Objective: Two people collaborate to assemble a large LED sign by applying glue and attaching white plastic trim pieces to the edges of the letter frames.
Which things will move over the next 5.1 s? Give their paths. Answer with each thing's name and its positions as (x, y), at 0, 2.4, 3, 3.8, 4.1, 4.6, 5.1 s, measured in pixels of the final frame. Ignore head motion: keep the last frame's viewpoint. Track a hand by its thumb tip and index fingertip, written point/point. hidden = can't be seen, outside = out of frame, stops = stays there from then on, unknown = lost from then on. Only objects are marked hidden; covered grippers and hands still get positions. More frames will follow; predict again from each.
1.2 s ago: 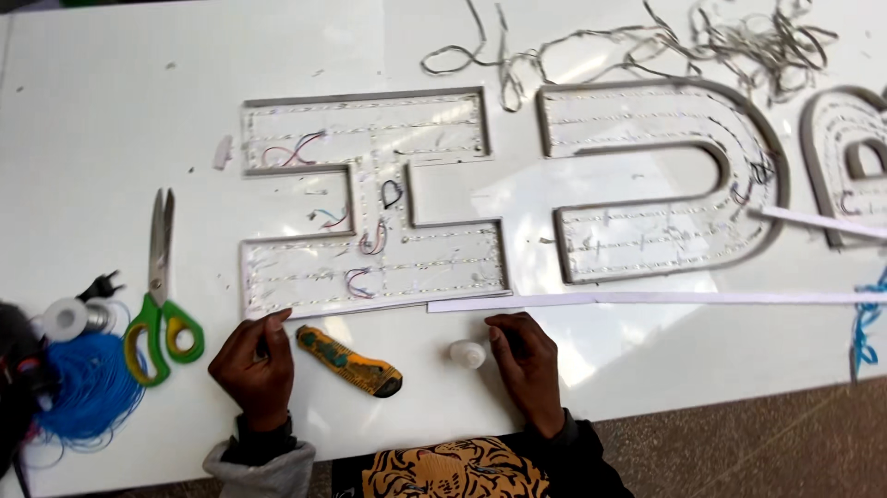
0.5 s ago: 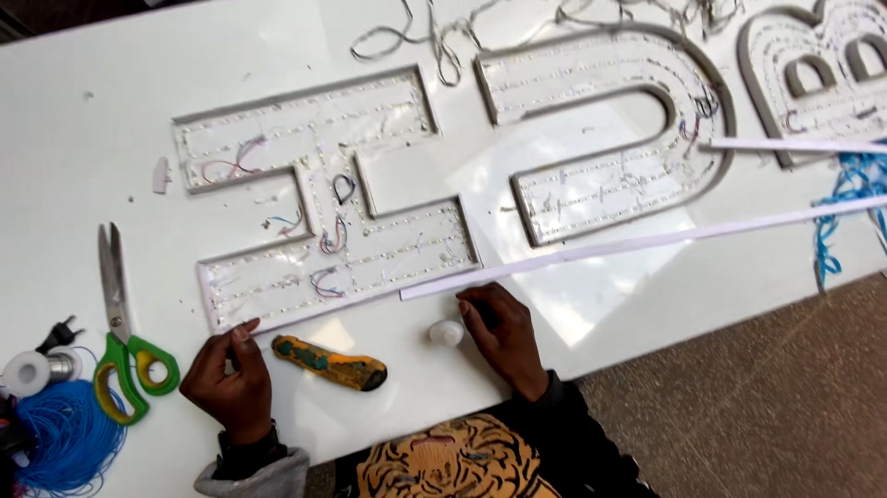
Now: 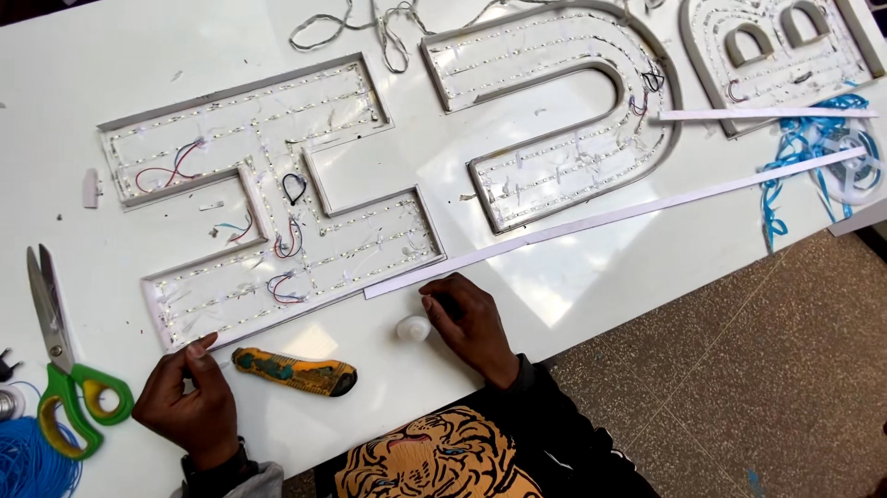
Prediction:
white plastic trim strip: (769, 113) (845, 66) (340, 232) (314, 215) (430, 84) (418, 62) (396, 60)
left hand: (188, 342)/(211, 336) (145, 361)/(156, 355) (196, 328)/(188, 304) (260, 257)/(261, 253) (295, 152)/(296, 142) (286, 143)/(295, 133) (291, 150)/(298, 144)
right hand: (426, 300)/(424, 293) (721, 131)/(710, 114) (374, 247)/(337, 244) (371, 232)/(349, 224) (397, 118)/(380, 116) (398, 113)/(392, 114) (386, 119)/(378, 121)

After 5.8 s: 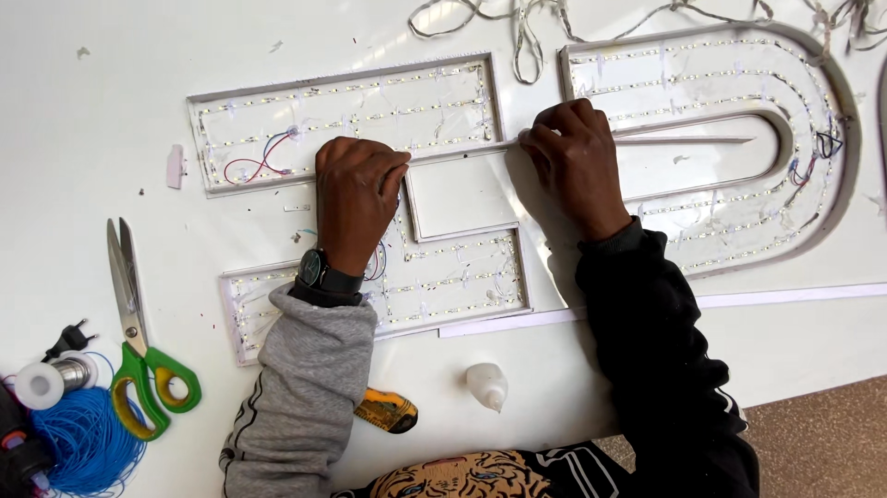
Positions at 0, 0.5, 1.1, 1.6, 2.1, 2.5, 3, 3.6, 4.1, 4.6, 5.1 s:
right hand: (524, 141)/(527, 145) (525, 143)/(527, 145) (527, 141)/(527, 145) (524, 143)/(517, 138) (514, 147)/(512, 142) (512, 148)/(505, 142) (508, 145)/(503, 142) (511, 145)/(503, 140) (511, 145)/(502, 142) (510, 146)/(502, 143) (509, 149)/(512, 137)

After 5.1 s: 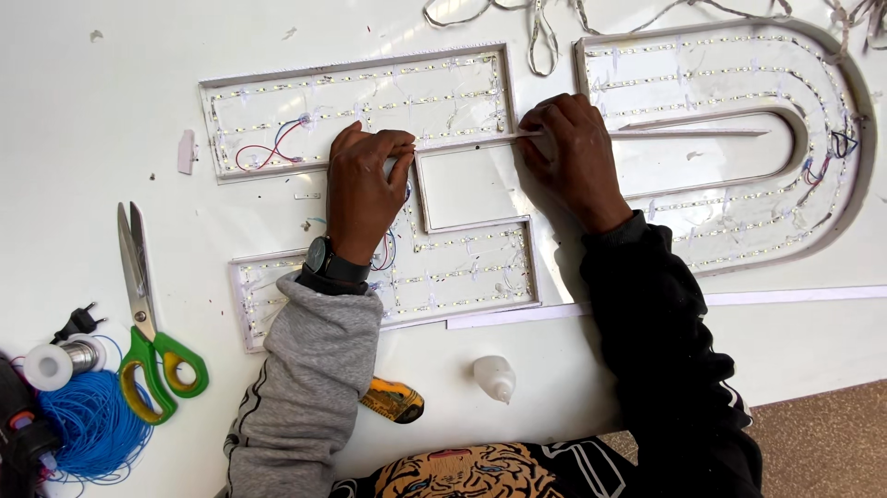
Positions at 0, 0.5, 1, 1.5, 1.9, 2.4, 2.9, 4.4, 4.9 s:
white plastic trim strip: (592, 133) (590, 133) (581, 141) (602, 274) outside (496, 460) (519, 434) (516, 427) (523, 428)
yellow utility knife: (388, 398) (388, 398) (388, 398) (388, 398) (388, 398) (388, 398) (388, 398) (358, 374) (488, 476)
left hand: (406, 155)/(409, 141) (406, 156)/(409, 143) (407, 160)/(402, 147) (143, 359)/(154, 353) (237, 443)/(232, 439) (387, 400)/(323, 391) (421, 477)/(414, 463) (422, 448)/(416, 454) (425, 448)/(421, 450)
right hand: (522, 139)/(526, 127) (525, 138)/(520, 129) (522, 146)/(518, 144) (534, 294)/(545, 321) outside (419, 473)/(424, 466) (439, 452)/(440, 455) (358, 408)/(363, 375) outside/(480, 459)

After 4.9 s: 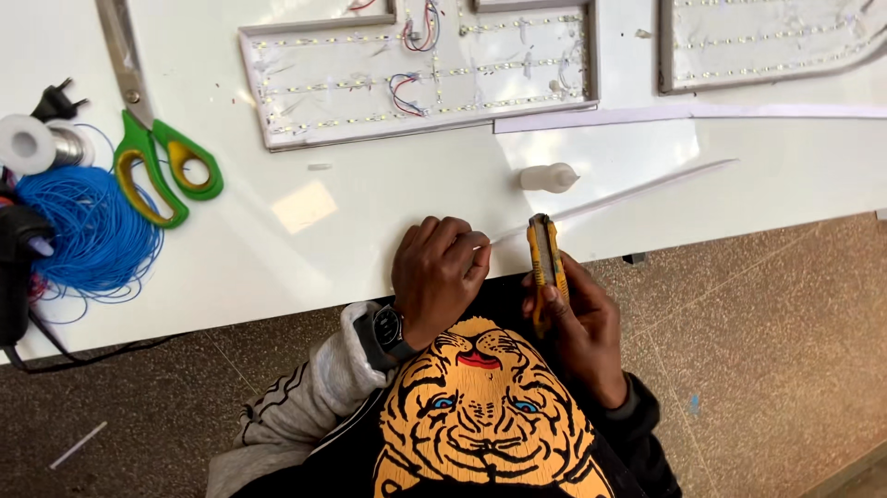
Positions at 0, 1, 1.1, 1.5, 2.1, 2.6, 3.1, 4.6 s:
white plastic trim strip: (596, 205) (607, 197) (607, 195) (609, 195) (610, 196) (611, 195) (628, 189) (628, 189)
short white trim piece: hidden hidden hidden hidden hidden hidden (476, 244) (704, 100)
yellow utility knife: (547, 271) (523, 293) (520, 291) (519, 287) (516, 288) (512, 287) (511, 287) (597, 190)
left hand: (483, 242)/(481, 242) (488, 237)/(486, 236) (488, 238)/(487, 236) (490, 239)/(488, 235) (490, 236)/(488, 233) (487, 236)/(486, 234) (485, 237)/(485, 235) (712, 104)/(750, 60)
right hand: (547, 290)/(545, 247) (516, 310)/(530, 283) (520, 305)/(524, 275) (527, 300)/(517, 276) (517, 298)/(516, 276) (514, 298)/(515, 283) (511, 299)/(513, 286) (687, 136)/(696, 96)

